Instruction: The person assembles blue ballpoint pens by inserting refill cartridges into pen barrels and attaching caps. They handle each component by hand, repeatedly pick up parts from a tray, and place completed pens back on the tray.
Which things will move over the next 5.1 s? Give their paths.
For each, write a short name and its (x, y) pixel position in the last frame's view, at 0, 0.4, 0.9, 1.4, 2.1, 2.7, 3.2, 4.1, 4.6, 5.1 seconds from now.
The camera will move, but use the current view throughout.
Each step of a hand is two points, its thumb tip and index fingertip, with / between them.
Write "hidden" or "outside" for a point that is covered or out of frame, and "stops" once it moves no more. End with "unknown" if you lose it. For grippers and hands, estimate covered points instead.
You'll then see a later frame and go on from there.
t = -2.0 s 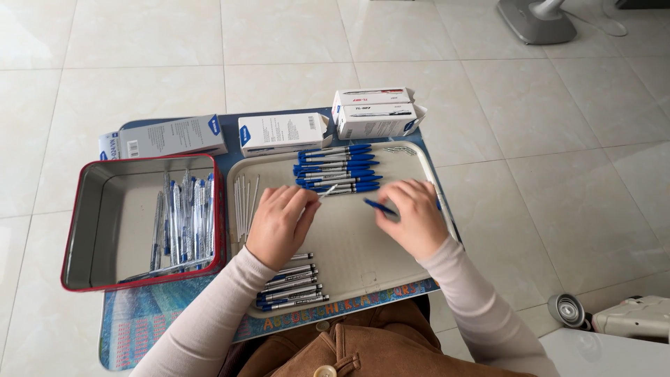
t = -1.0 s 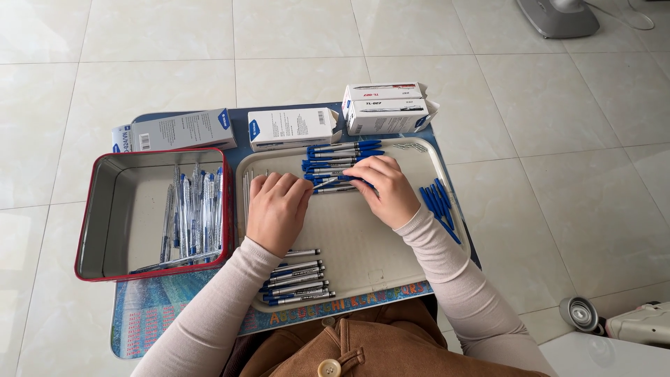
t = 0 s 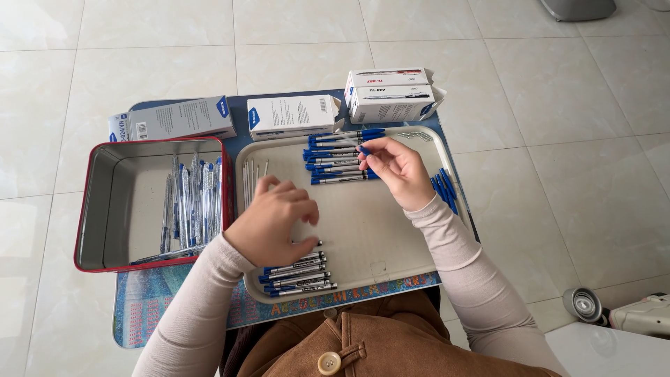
thin white pen refill: (351, 140) (343, 158) (338, 163) (332, 174) hidden hidden hidden hidden hidden hidden
blue pen grip section: (366, 154) (369, 160) (367, 161) (362, 171) (345, 185) (341, 188) (348, 189) (334, 191) (343, 179) (349, 182)
white pen barrel with blue clip: (304, 244) (305, 240) (295, 170) (305, 178) (320, 187) hidden hidden hidden (314, 185) (318, 184)
left hand: (315, 239)/(310, 228) (317, 245)/(312, 238) (296, 169)/(299, 165) (305, 177)/(308, 174) (319, 187)/(323, 186) (326, 191)/(329, 190) (327, 196)/(329, 192) (324, 196)/(328, 191) (320, 189)/(312, 187) (317, 186)/(317, 180)
right hand: (368, 158)/(359, 149) (364, 162)/(355, 154) (365, 160)/(355, 157) (354, 168)/(345, 165) (338, 189)/(330, 181) (341, 181)/(339, 180) (328, 194)/(332, 187) (334, 185)/(335, 202) (346, 171)/(341, 182) (334, 184)/(331, 181)

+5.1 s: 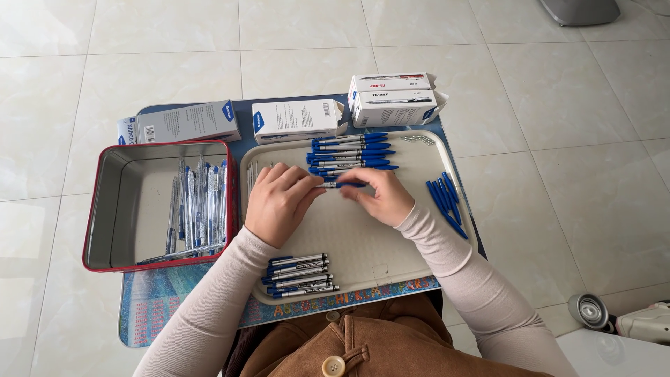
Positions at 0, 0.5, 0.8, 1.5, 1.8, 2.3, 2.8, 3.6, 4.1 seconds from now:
blue pen grip section: (353, 184) (352, 184) (352, 184) (355, 185) (356, 183) (357, 184) (356, 183) (375, 141) (374, 138)
white pen barrel with blue clip: (322, 185) (321, 185) (322, 185) (325, 186) (309, 186) (309, 182) (307, 183) (340, 142) (336, 141)
left hand: (321, 187)/(321, 182) (322, 186)/(321, 182) (322, 185)/(321, 182) (322, 186)/(323, 185) (326, 189)/(312, 175) (275, 167)/(320, 158) (271, 167)/(317, 157) (279, 165)/(282, 150) (261, 184)/(262, 184)
right hand: (339, 186)/(335, 183) (339, 188)/(336, 180) (337, 192)/(334, 180) (342, 187)/(341, 194) (344, 187)/(339, 182) (343, 190)/(339, 182) (341, 190)/(337, 183) (369, 156)/(365, 151) (411, 146)/(408, 142)

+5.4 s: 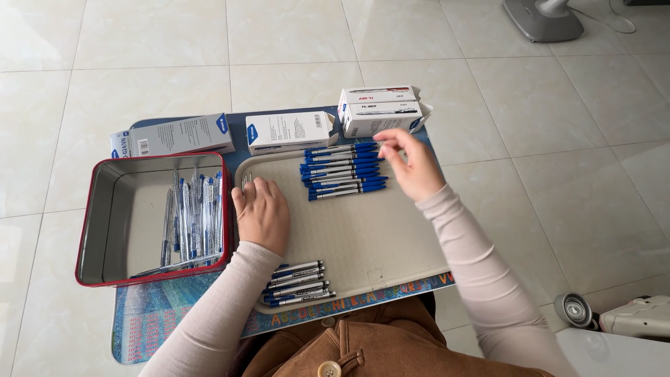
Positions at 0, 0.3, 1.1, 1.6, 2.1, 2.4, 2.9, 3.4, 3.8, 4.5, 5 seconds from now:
thin white pen refill: hidden hidden (261, 188) (324, 197) (330, 196) (329, 197) (328, 196) (327, 195) (327, 195) (324, 194) (307, 189)
blue pen grip section: hidden hidden hidden hidden hidden hidden hidden (443, 231) (446, 232) (419, 227) (341, 178)
left hand: (277, 201)/(269, 198) (273, 201)/(259, 200) (264, 204)/(266, 204) (317, 210)/(320, 209) (322, 208)/(330, 210) (321, 207)/(329, 210) (323, 207)/(327, 207) (323, 206)/(324, 205) (324, 206)/(325, 208) (321, 204)/(319, 205) (307, 190)/(307, 190)
right hand: (384, 146)/(375, 139) (354, 164)/(347, 157) (350, 172)/(347, 164) (341, 179)/(337, 173) (346, 175)/(343, 169) (344, 176)/(340, 171) (333, 197)/(333, 177) (428, 233)/(431, 222) (436, 234)/(442, 229) (420, 229)/(416, 225) (342, 180)/(330, 174)

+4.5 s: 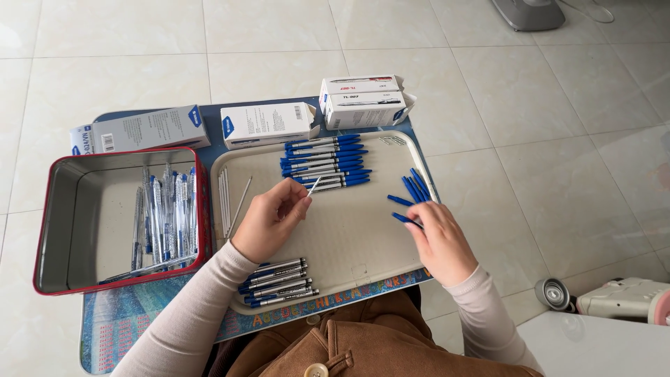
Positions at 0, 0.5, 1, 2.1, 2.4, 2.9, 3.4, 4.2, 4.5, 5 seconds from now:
thin white pen refill: (311, 191) (293, 187) (293, 185) (332, 142) (317, 162) (319, 169) (310, 176) hidden hidden hidden
blue pen grip section: (408, 221) (329, 174) (326, 176) (346, 159) (346, 165) (349, 166) (340, 172) (320, 193) stops
white pen barrel with blue clip: (278, 265) (278, 265) (278, 265) (278, 265) (285, 262) (280, 181) (284, 181) hidden hidden hidden
left hand: (307, 201)/(306, 202) (293, 188)/(293, 188) (290, 188)/(290, 188) (297, 237)/(285, 229) (299, 264)/(291, 258) (279, 186)/(283, 179) (281, 182)/(287, 179) (301, 197)/(309, 194) stops
right hand: (409, 223)/(405, 219) (329, 175)/(316, 169) (332, 178)/(319, 173) (346, 163)/(340, 154) (340, 165)/(332, 159) (344, 164)/(336, 160) (334, 173)/(327, 168) (318, 186)/(316, 194) (309, 197)/(313, 191) (312, 193)/(309, 194)

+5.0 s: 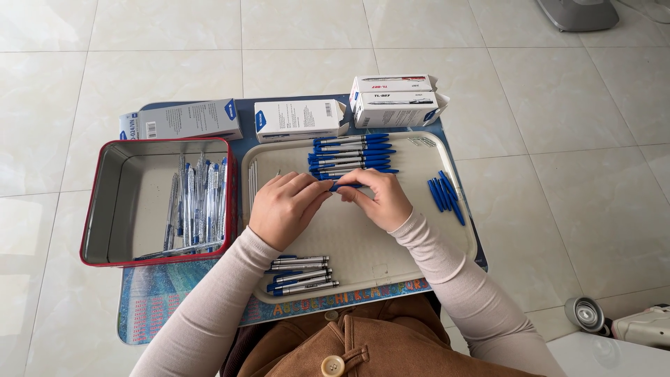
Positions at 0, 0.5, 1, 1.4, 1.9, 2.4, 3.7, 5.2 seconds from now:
blue pen grip section: (348, 186) (347, 188) (346, 190) (345, 190) (355, 186) (342, 200) (365, 167) (374, 139)
white pen barrel with blue clip: hidden (326, 189) (325, 191) (324, 192) (310, 188) (294, 199) (319, 162) (337, 142)
left hand: (325, 191)/(331, 186) (326, 192)/(327, 188) (327, 194)/(328, 190) (326, 194)/(327, 189) (325, 188)/(304, 179) (254, 178)/(315, 181) (228, 180)/(276, 121) (281, 193)/(278, 181)
right hand: (338, 188)/(334, 188) (332, 195)/(331, 188) (334, 197)/(330, 187) (333, 197)/(330, 188) (346, 184)/(339, 191) (332, 205)/(325, 198) (359, 169)/(354, 159) (416, 146)/(416, 141)

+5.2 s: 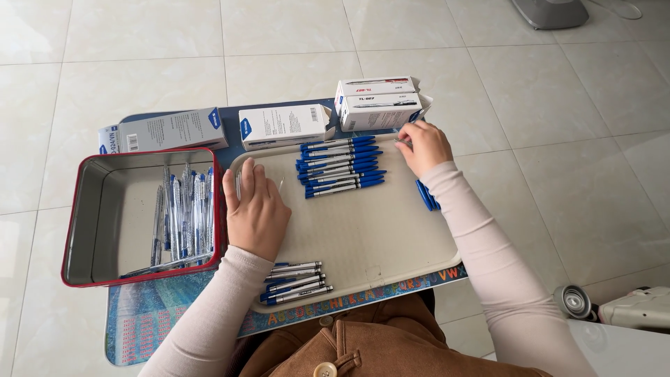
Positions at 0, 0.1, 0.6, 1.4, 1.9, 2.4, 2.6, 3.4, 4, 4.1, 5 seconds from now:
thin white pen refill: (280, 186) (280, 187) (298, 185) (306, 189) (312, 193) (313, 192) (310, 191) (313, 198) (316, 189) (318, 188) (340, 151)
blue pen grip section: hidden hidden hidden hidden hidden hidden hidden (373, 199) (342, 185) (342, 185) (347, 169)
left hand: (269, 199)/(266, 186) (271, 198)/(268, 185) (287, 199)/(286, 188) (302, 195)/(309, 198) (306, 203)/(314, 200) (308, 200)/(314, 199) (308, 198)/(312, 198) (310, 200)/(313, 201) (297, 192)/(302, 191) (297, 193)/(302, 192) (259, 173)/(264, 160)
right hand: (402, 145)/(401, 141) (397, 145)/(397, 142) (397, 145)/(396, 142) (332, 167)/(328, 162) (324, 173)/(320, 170) (316, 194)/(314, 188) (382, 186)/(385, 181) (366, 201)/(367, 196) (334, 187)/(328, 184) (333, 187)/(328, 183) (348, 169)/(339, 163)

